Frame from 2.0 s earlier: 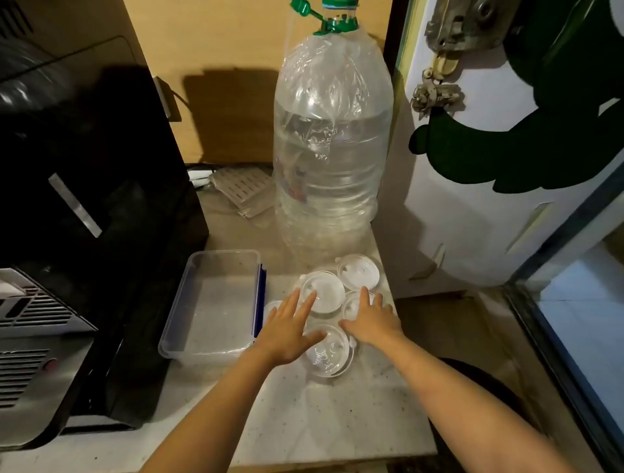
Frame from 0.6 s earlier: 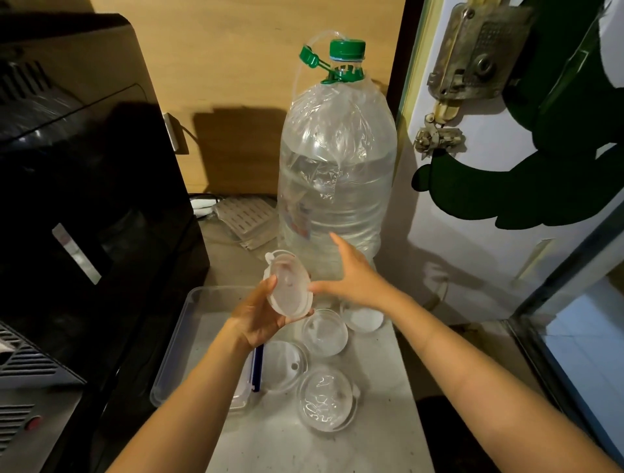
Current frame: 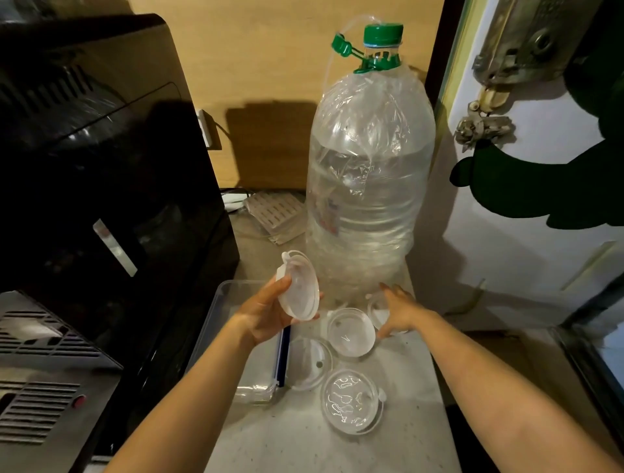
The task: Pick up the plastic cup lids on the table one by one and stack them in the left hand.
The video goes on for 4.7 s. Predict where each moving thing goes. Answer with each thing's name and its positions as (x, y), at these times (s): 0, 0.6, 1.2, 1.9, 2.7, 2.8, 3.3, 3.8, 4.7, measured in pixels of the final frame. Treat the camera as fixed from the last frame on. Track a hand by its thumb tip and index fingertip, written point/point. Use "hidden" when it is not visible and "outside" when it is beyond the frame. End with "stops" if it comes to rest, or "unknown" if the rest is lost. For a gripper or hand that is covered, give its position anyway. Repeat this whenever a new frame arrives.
translucent plastic cup lid: (299, 286) (295, 284) (312, 269) hidden hidden hidden hidden hidden hidden
translucent plastic cup lid: (382, 310) (385, 301) (338, 246) (305, 264) (259, 278) (255, 278) (259, 282) (280, 278) hidden
translucent plastic cup lid: (350, 332) (350, 332) (350, 332) (350, 332) (350, 332) (350, 332) (345, 323) (341, 256) (307, 267)
left hand: (295, 281)/(311, 266) (288, 278)/(307, 264) (307, 257)/(341, 247) (301, 254)/(329, 236) (255, 277)/(276, 252) (250, 277)/(271, 253) (253, 279)/(273, 258) (275, 274)/(295, 251) (303, 265)/(324, 240)
right hand: (375, 340)/(381, 279) (383, 323)/(390, 267) (326, 281)/(337, 198) (297, 301)/(293, 217) (322, 348)/(334, 285) (325, 356)/(339, 298) (330, 347)/(338, 304) (322, 282)/(339, 213) (292, 301)/(300, 215)

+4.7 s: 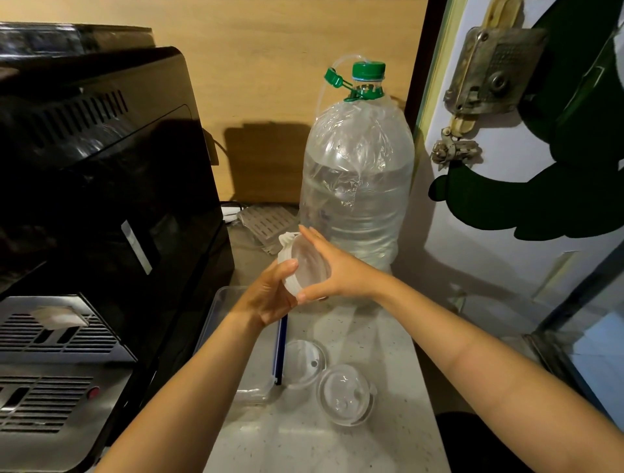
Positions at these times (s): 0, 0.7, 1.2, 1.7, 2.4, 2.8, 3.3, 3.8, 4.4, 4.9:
translucent plastic cup lid: (306, 266) (282, 287) (303, 311) (295, 320) (288, 293) (288, 273) hidden hidden hidden hidden
clear plastic cup lid: (345, 395) (345, 395) (345, 395) (340, 401) (331, 279) (321, 267) (320, 262) (325, 265) (330, 266) (331, 268)
left hand: (306, 261)/(320, 244) (277, 287)/(291, 265) (304, 306)/(313, 287) (295, 316)/(307, 295) (295, 301)/(297, 263) (304, 292)/(299, 239) (325, 299)/(311, 229) (332, 298)/(320, 233) stops
right hand: (294, 296)/(299, 221) (322, 362)/(329, 289) (325, 419)/(327, 342) (323, 420)/(324, 354) (318, 254)/(330, 257) (319, 229)/(313, 274) (319, 229)/(304, 276) (315, 233)/(303, 284) (312, 244)/(300, 279) (316, 243)/(301, 276)

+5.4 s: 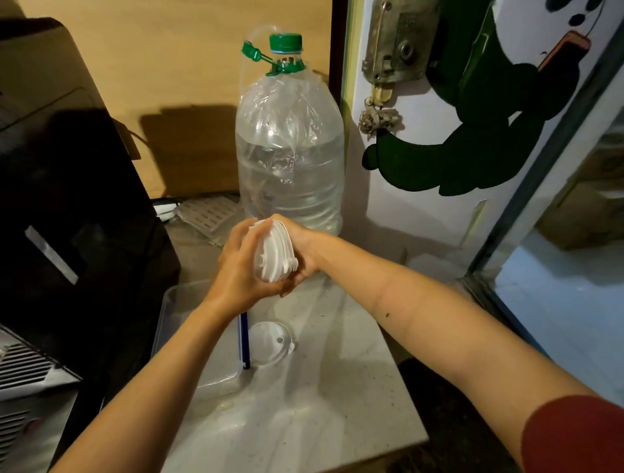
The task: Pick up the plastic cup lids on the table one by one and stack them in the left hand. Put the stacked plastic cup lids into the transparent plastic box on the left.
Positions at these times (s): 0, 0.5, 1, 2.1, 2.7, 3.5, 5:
clear plastic cup lid: (281, 251) (255, 246) (213, 278) (207, 277) (231, 230) hidden hidden
translucent plastic cup lid: (268, 343) (268, 343) (268, 343) (270, 279) (254, 195) (226, 203) (233, 220)
left hand: (289, 283)/(270, 219) (274, 270)/(243, 218) (222, 282)/(196, 255) (214, 277)/(193, 256) (227, 220)/(230, 198) (216, 197)/(231, 184) (238, 231)/(222, 197)
right hand: (259, 227)/(251, 259) (265, 231)/(257, 265) (274, 357)/(268, 305) (265, 301)/(260, 261) (248, 209)/(273, 183) (227, 226)/(241, 185) (233, 253)/(224, 193)

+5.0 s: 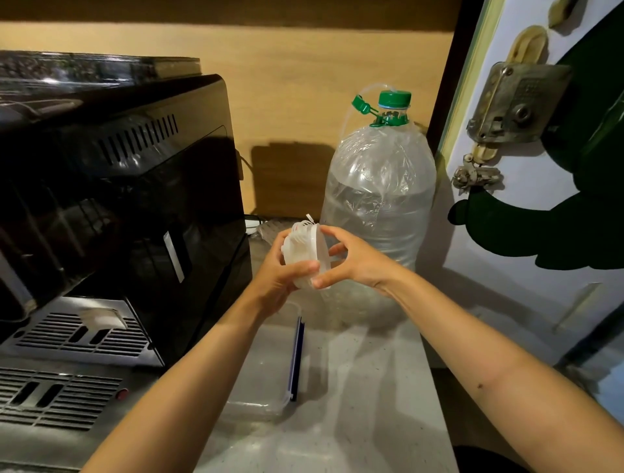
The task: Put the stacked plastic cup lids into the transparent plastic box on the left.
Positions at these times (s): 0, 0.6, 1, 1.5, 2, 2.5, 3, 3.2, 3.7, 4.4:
translucent plastic cup lid: (318, 256) (313, 264) (310, 274) (302, 294) (290, 296) (283, 288) (276, 290) (274, 294) (268, 315) (273, 357)
left hand: (320, 266)/(309, 230) (319, 268)/(305, 237) (316, 286)/(305, 244) (309, 310)/(300, 263) (295, 303)/(291, 264) (278, 285)/(286, 263) (275, 288)/(284, 265) (278, 293)/(283, 269) (280, 336)/(260, 290) (282, 375)/(274, 324)
right hand: (310, 286)/(312, 228) (306, 307)/(306, 229) (304, 309)/(306, 240) (295, 321)/(304, 260) (271, 317)/(292, 264) (270, 329)/(281, 246) (270, 331)/(271, 248) (270, 337)/(271, 253) (274, 309)/(290, 255) (315, 297)/(328, 256)

